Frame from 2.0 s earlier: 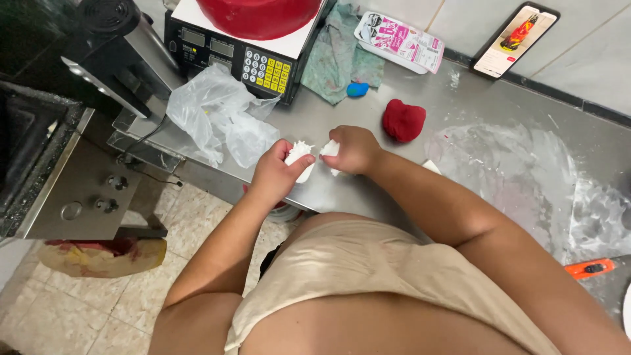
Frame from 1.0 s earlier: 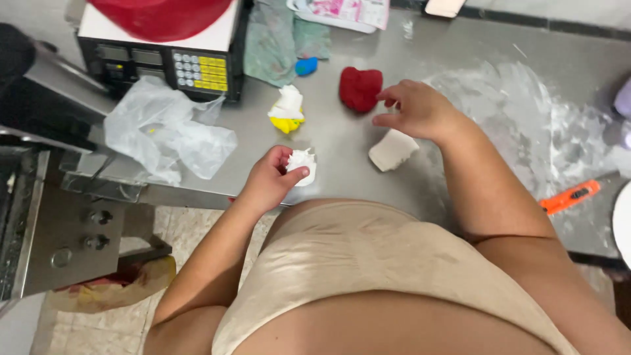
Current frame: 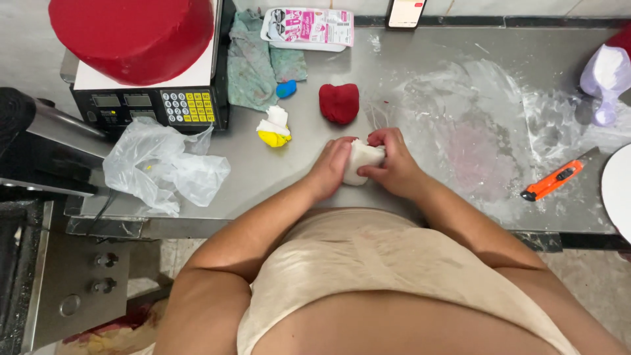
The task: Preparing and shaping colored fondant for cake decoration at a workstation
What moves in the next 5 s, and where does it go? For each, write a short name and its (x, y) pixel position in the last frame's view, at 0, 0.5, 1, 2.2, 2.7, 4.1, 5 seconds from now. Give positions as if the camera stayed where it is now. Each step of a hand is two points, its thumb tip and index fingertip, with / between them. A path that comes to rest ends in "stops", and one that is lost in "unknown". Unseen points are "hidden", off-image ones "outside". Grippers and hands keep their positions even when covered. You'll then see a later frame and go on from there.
white fondant lump: (361, 161) (371, 147) (380, 163) (396, 151) (390, 154) (427, 151) (419, 153)
left hand: (350, 145)/(356, 141) (385, 153)/(355, 134) (377, 138)/(370, 152) (406, 144)/(389, 121) (386, 118)/(383, 131) (437, 171)/(433, 135) (416, 155)/(440, 120)
right hand: (356, 175)/(366, 145) (359, 158)/(380, 140) (369, 174)/(389, 164) (377, 172)/(386, 134) (380, 165)/(395, 154) (446, 112)/(436, 131) (423, 122)/(406, 124)

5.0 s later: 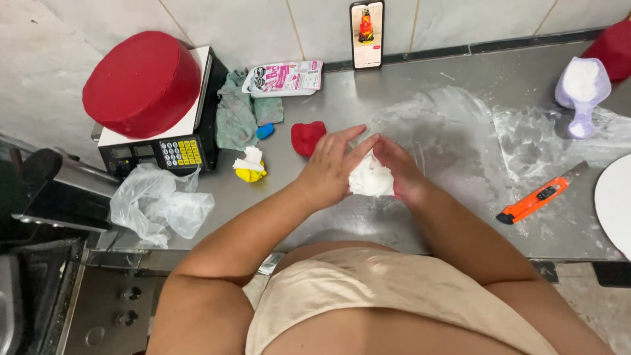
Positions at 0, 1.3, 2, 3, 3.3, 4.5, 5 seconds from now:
white fondant lump: (371, 177) (369, 161) (389, 145) (370, 164) (376, 167) (395, 168) (387, 169)
left hand: (367, 179)/(376, 143) (361, 117)/(356, 121) (418, 151)/(393, 129) (359, 118)/(369, 130) (371, 123)/(364, 119) (380, 129)/(384, 145) (363, 114)/(370, 128)
right hand: (372, 147)/(361, 151) (378, 144)/(377, 134) (393, 141)/(389, 148) (376, 147)/(380, 133) (384, 144)/(371, 139) (407, 146)/(408, 168) (415, 148)/(414, 170)

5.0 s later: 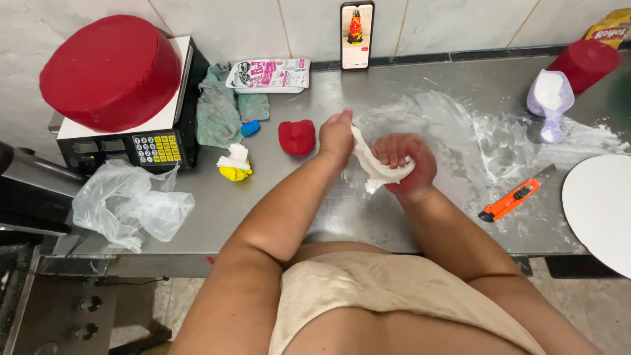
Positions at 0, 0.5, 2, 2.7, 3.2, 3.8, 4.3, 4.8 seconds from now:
white fondant lump: (378, 166) (394, 134) (340, 146) (335, 149) (288, 174) (307, 176) stops
yellow fondant lump: (235, 173) (235, 173) (235, 173) (235, 173) (251, 164) (311, 153) (286, 136) (310, 145)
small white fondant piece: (235, 157) (235, 157) (235, 157) (235, 157) (244, 145) (316, 140) (286, 122) (313, 131)
left hand: (351, 111)/(356, 126) (379, 133)/(377, 111) (306, 102)/(308, 126) (283, 164)/(279, 138) (266, 177)/(247, 141) (294, 124)/(302, 133) (285, 109)/(276, 127) (307, 148)/(303, 142)
right hand: (408, 144)/(405, 167) (413, 127)/(394, 99) (323, 185)/(338, 176) (333, 183)/(340, 133) (293, 183)/(311, 175) (309, 161)/(315, 133) (303, 196)/(318, 188) (311, 160)/(325, 110)

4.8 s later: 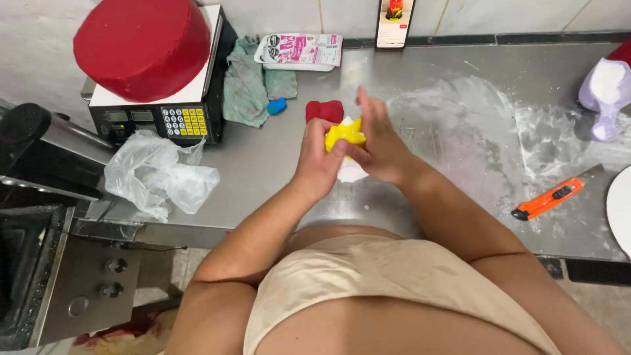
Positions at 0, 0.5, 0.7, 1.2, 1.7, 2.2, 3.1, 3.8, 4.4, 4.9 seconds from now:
yellow fondant lump: (344, 136) (334, 148) (317, 161) (341, 161) (348, 147) (354, 129) (367, 149) (366, 151) (361, 154) (391, 151)
left hand: (341, 139)/(336, 133) (346, 126)/(329, 131) (319, 109)/(305, 116) (342, 140)/(342, 141) (348, 143)/(342, 129) (350, 96)/(349, 108) (358, 120)/(368, 106) (354, 111)/(359, 136) (346, 112)/(357, 98) (367, 123)/(382, 116)
right hand: (344, 152)/(361, 101) (335, 165)/(350, 154) (331, 187)/(348, 184) (335, 172)/(336, 121) (346, 142)/(346, 131) (353, 147)/(368, 149) (378, 135)/(362, 130) (375, 150)/(368, 152) (371, 140)/(360, 137) (402, 132)/(381, 144)

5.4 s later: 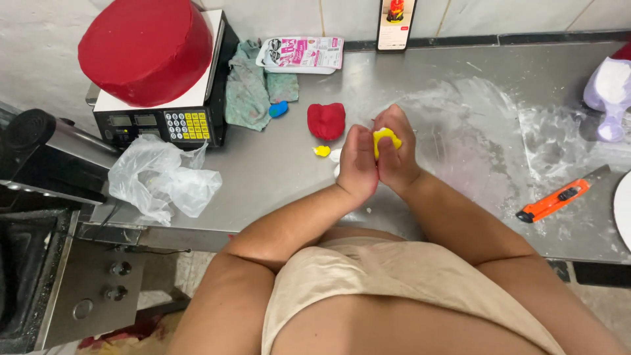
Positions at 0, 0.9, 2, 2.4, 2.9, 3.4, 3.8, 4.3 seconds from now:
yellow fondant lump: (385, 140) (375, 153) (356, 144) (353, 123) (349, 160) (309, 132) (351, 166) (308, 146)
left hand: (360, 130)/(371, 141) (364, 127)/(367, 110) (351, 102)/(348, 119) (322, 104)/(325, 105) (345, 115)/(344, 132) (295, 84)/(305, 93) (340, 118)/(342, 131) (309, 98)/(306, 113)
right hand: (389, 132)/(375, 138) (400, 108)/(360, 115) (355, 146)/(364, 155) (373, 140)/(364, 127) (341, 165)/(348, 155) (341, 183)/(348, 176) (343, 168)/(338, 160) (341, 194)/(348, 189)

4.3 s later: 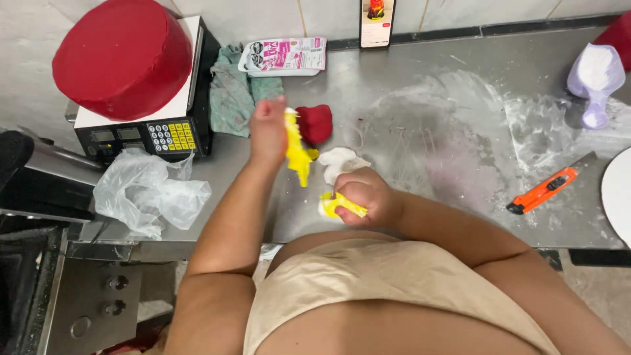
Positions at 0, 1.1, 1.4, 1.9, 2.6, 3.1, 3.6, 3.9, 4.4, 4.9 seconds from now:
yellow fondant lump: (297, 151) (340, 167) (348, 178) (335, 180) (330, 190) (332, 147) (342, 179) (345, 192) (313, 163) (341, 164)
left hand: (295, 102)/(293, 117) (317, 139)/(328, 134) (355, 160)/(336, 171) (311, 190)/(335, 135) (332, 150)/(322, 165) (293, 140)/(288, 116) (327, 160)/(340, 151) (319, 163)/(332, 172) (283, 130)/(291, 147) (374, 192)/(341, 147)
right hand: (333, 198)/(340, 192) (334, 172)/(340, 158) (337, 194)/(335, 129) (340, 202)/(327, 170) (322, 195)/(338, 189) (336, 160)/(342, 153) (332, 186)/(340, 172) (334, 202)/(347, 188) (330, 175)/(340, 168) (330, 197)/(331, 162)

